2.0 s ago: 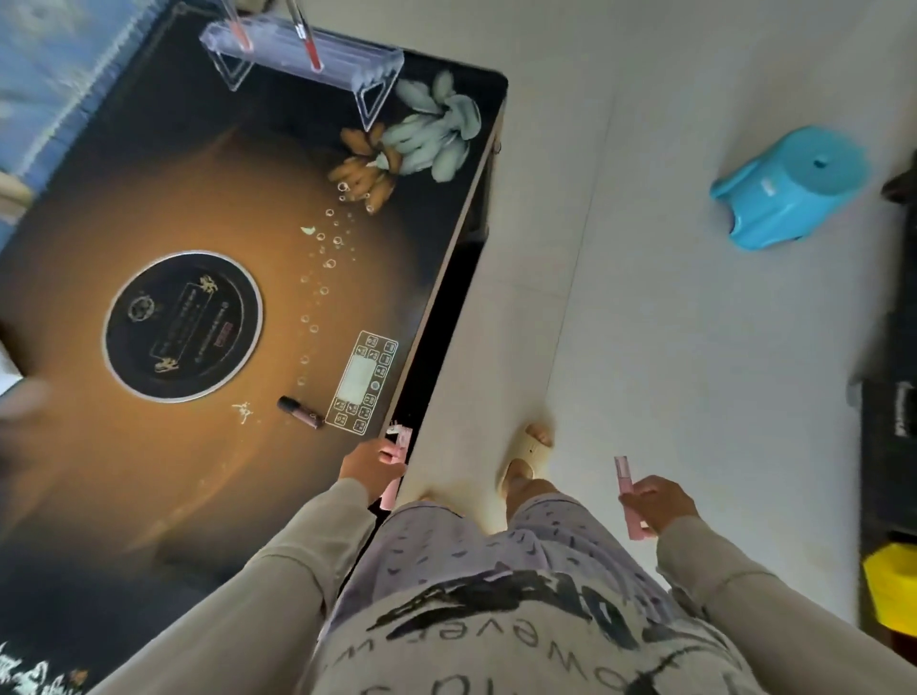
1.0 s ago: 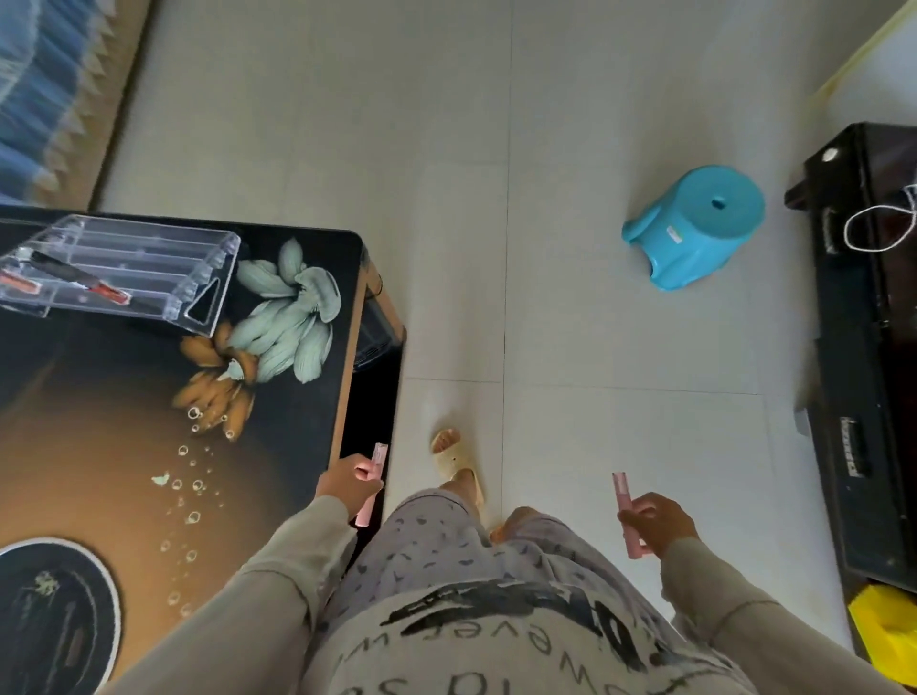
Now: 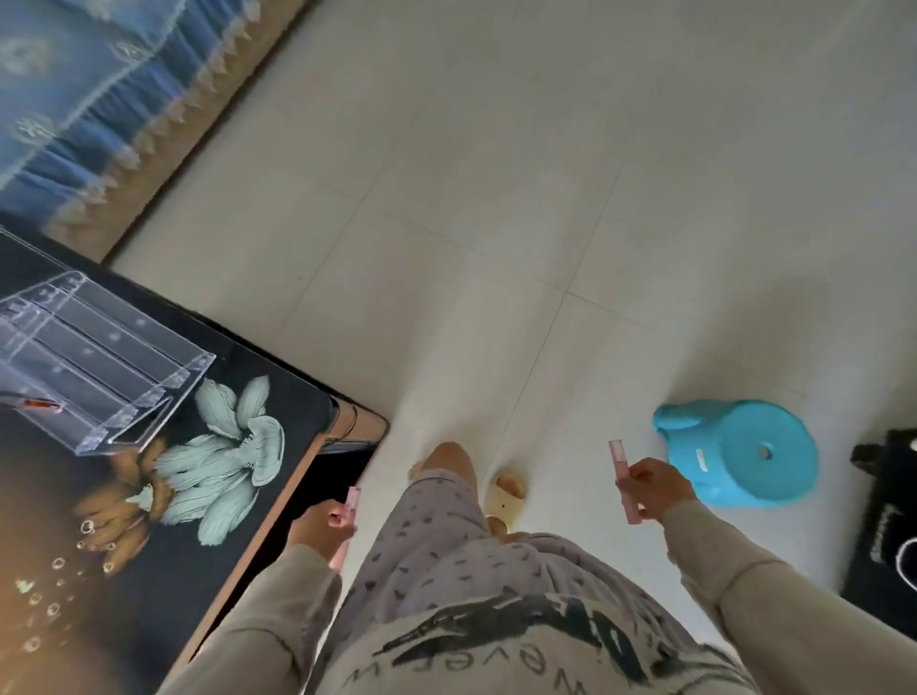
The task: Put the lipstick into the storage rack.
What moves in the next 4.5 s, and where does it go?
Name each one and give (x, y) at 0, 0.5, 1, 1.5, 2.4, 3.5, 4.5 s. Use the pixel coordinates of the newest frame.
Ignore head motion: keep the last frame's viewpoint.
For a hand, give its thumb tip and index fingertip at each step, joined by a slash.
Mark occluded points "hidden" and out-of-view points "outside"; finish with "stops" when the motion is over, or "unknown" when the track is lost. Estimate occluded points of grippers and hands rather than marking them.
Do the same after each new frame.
pink lipstick tube: (345, 527) (341, 400) (297, 310) (282, 299) (147, 257) (186, 274) (34, 393)
pink lipstick tube: (625, 481) (592, 364) (490, 221) (369, 88) (186, 77) (21, 185) outside
left hand: (349, 525)/(343, 514) (339, 385)/(341, 385) (286, 287)/(290, 295) (270, 283)/(275, 292) (128, 242)/(142, 253) (164, 268)/(175, 276) (8, 372)/(14, 378)
right hand: (615, 479)/(621, 481) (587, 366)/(594, 372) (485, 222)/(493, 230) (366, 98)/(374, 89) (185, 89)/(194, 65) (37, 199)/(16, 183) outside

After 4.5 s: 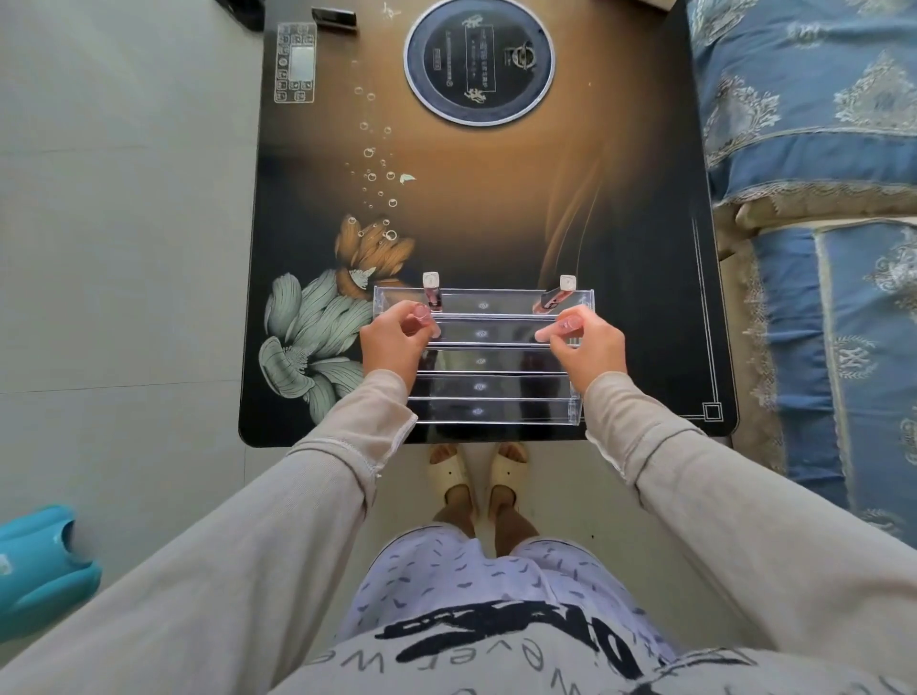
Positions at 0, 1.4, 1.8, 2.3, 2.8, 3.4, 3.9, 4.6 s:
left hand: (437, 325)/(432, 323) (437, 336)/(433, 325) (394, 395)/(396, 389) (353, 536)/(361, 542) (359, 561)/(368, 563) outside outside outside
right hand: (547, 332)/(550, 327) (537, 335)/(548, 327) (569, 408)/(574, 398) (600, 518)/(592, 519) (589, 483)/(586, 492) (418, 518)/(421, 538) (353, 564)/(345, 589) (161, 509)/(140, 531)

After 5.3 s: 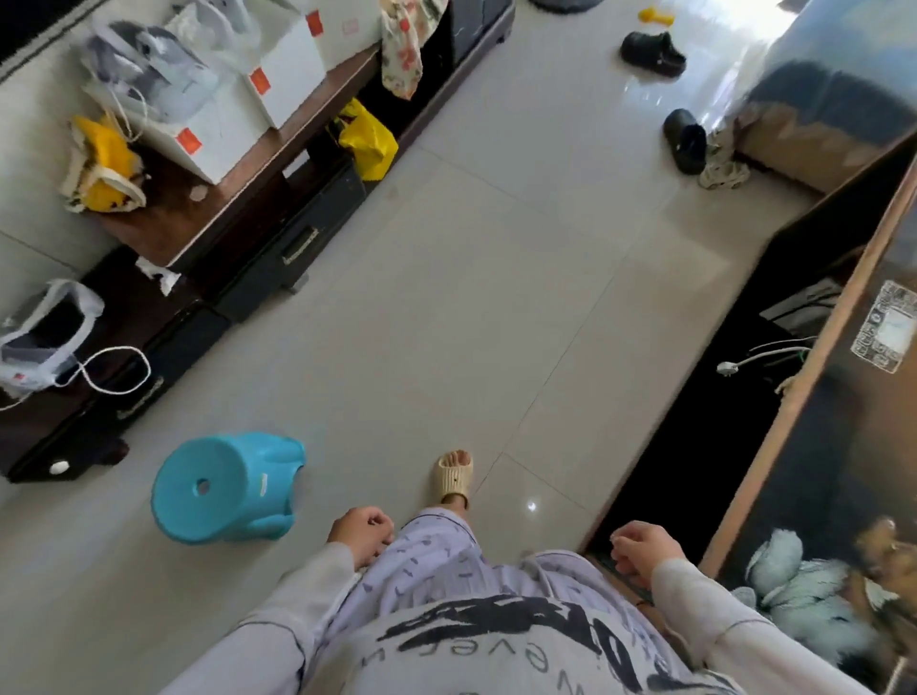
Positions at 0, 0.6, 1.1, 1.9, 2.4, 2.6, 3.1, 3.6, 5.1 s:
mauve lipstick with black cap: outside outside outside outside outside outside outside outside (710, 180)
left hand: (381, 526)/(391, 534) (504, 300)/(513, 296) (561, 246)/(575, 242) (780, 125)/(796, 116) (844, 134)/(861, 131) (895, 140)/(904, 140) outside outside outside
right hand: (617, 545)/(607, 547) (677, 435)/(671, 425) (789, 301)/(779, 293) (803, 280)/(808, 263) outside outside outside outside (727, 181)/(704, 192)

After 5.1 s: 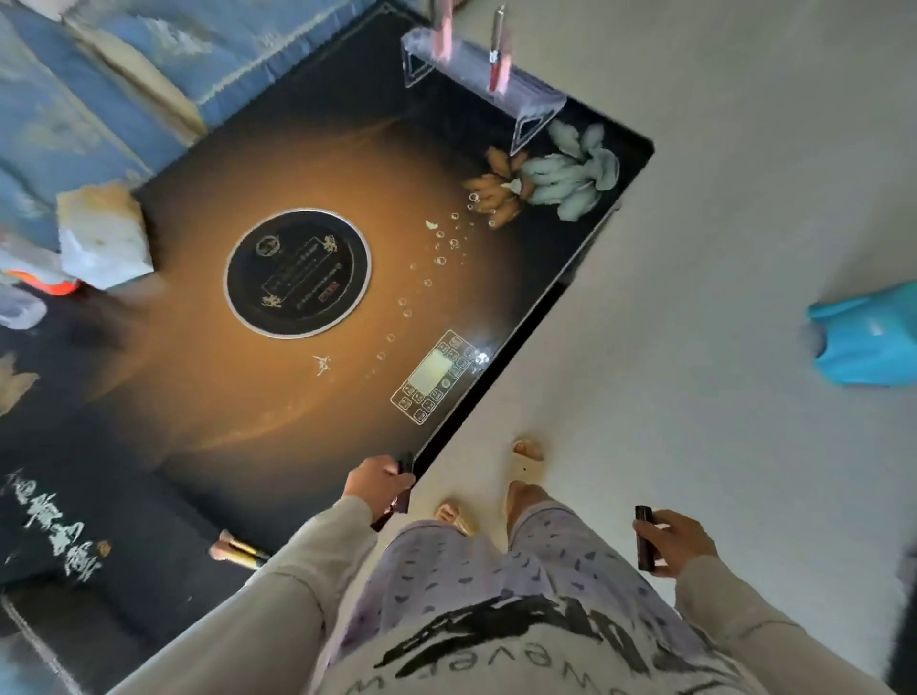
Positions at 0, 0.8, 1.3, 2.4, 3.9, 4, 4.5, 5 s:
mauve lipstick with black cap: (645, 539) (788, 458) (825, 373) (884, 114) outside outside outside outside
dark lipstick with black cap: (404, 483) (549, 385) (620, 269) (707, 153) (627, 36) (625, 37) (560, 22) (561, 43)
left hand: (407, 478)/(401, 490) (565, 378)/(547, 378) (639, 257)/(621, 260) (720, 139)/(711, 149) (628, 33)/(638, 14) (625, 33)/(635, 15) (557, 16)/(563, 3) (557, 25)/(561, 39)
right hand: (633, 529)/(642, 527) (780, 442)/(784, 444) (823, 356)/(821, 363) (880, 102)/(876, 110) outside outside outside outside

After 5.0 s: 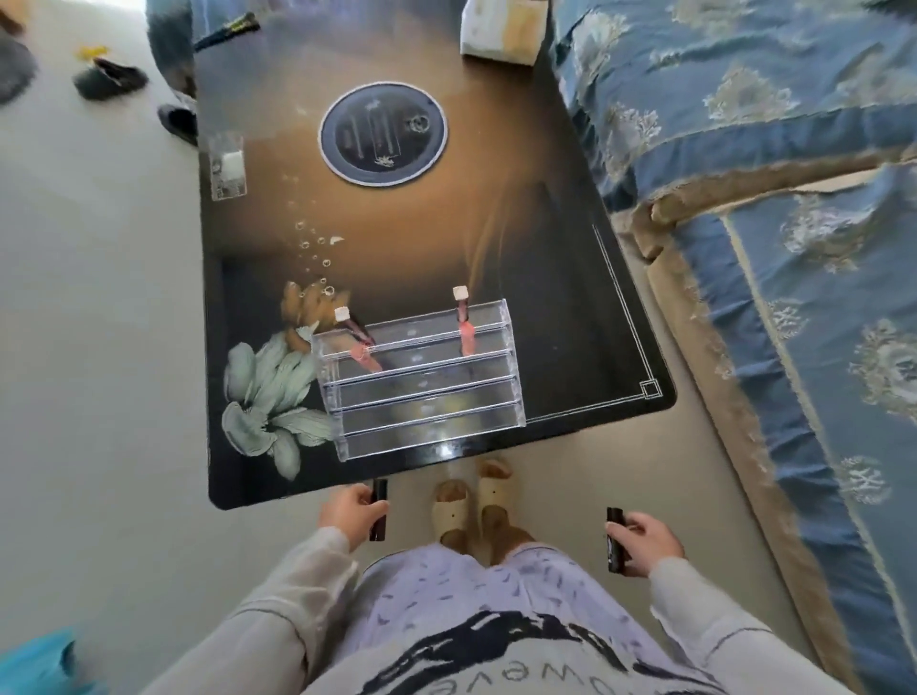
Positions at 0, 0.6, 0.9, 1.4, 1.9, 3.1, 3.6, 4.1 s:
mauve lipstick with black cap: (615, 540) (580, 469) (512, 411) (476, 365) stops
dark lipstick with black cap: (378, 510) (376, 511) (363, 430) (360, 391) (362, 387) (370, 388) stops
left hand: (385, 505)/(377, 508) (380, 502)/(378, 513) (370, 432)/(359, 427) (367, 397)/(364, 386) (368, 391)/(364, 383) (375, 398)/(371, 383) (332, 482)/(338, 481) (313, 534)/(317, 532)
right hand: (602, 528)/(609, 522) (564, 461)/(569, 453) (507, 407)/(510, 401) (471, 372)/(470, 355) (465, 375)/(466, 358) (466, 378)/(470, 364) (523, 445)/(518, 443) (544, 480)/(533, 484)

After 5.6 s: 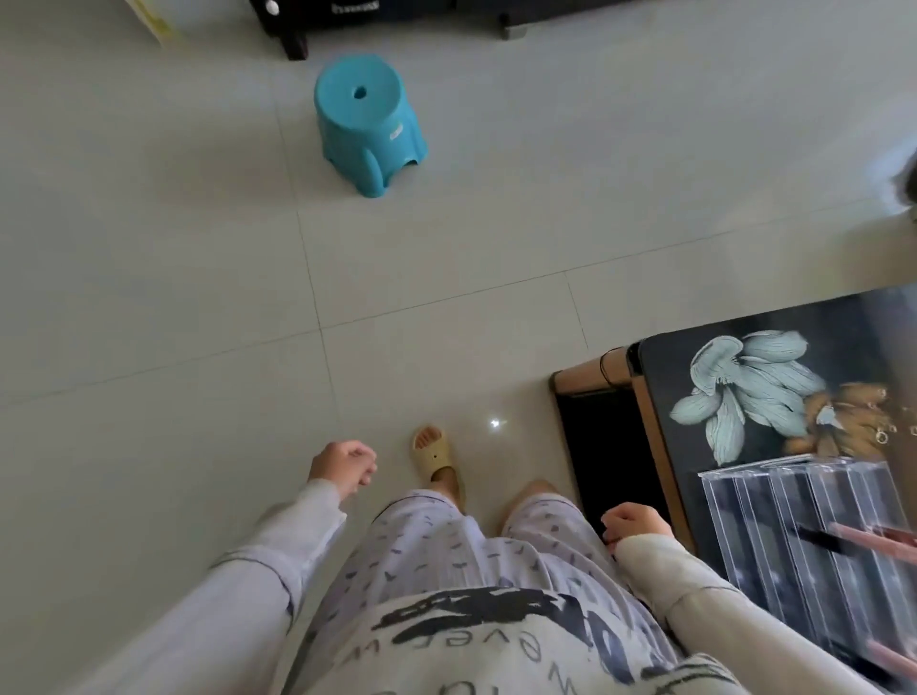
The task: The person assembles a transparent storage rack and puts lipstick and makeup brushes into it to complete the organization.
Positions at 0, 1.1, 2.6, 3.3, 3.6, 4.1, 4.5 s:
left hand: (365, 458)/(373, 462) (468, 165)/(480, 162) (845, 15)/(864, 7) outside outside outside outside
right hand: (610, 523)/(597, 526) (671, 243)/(667, 235) outside outside outside outside outside

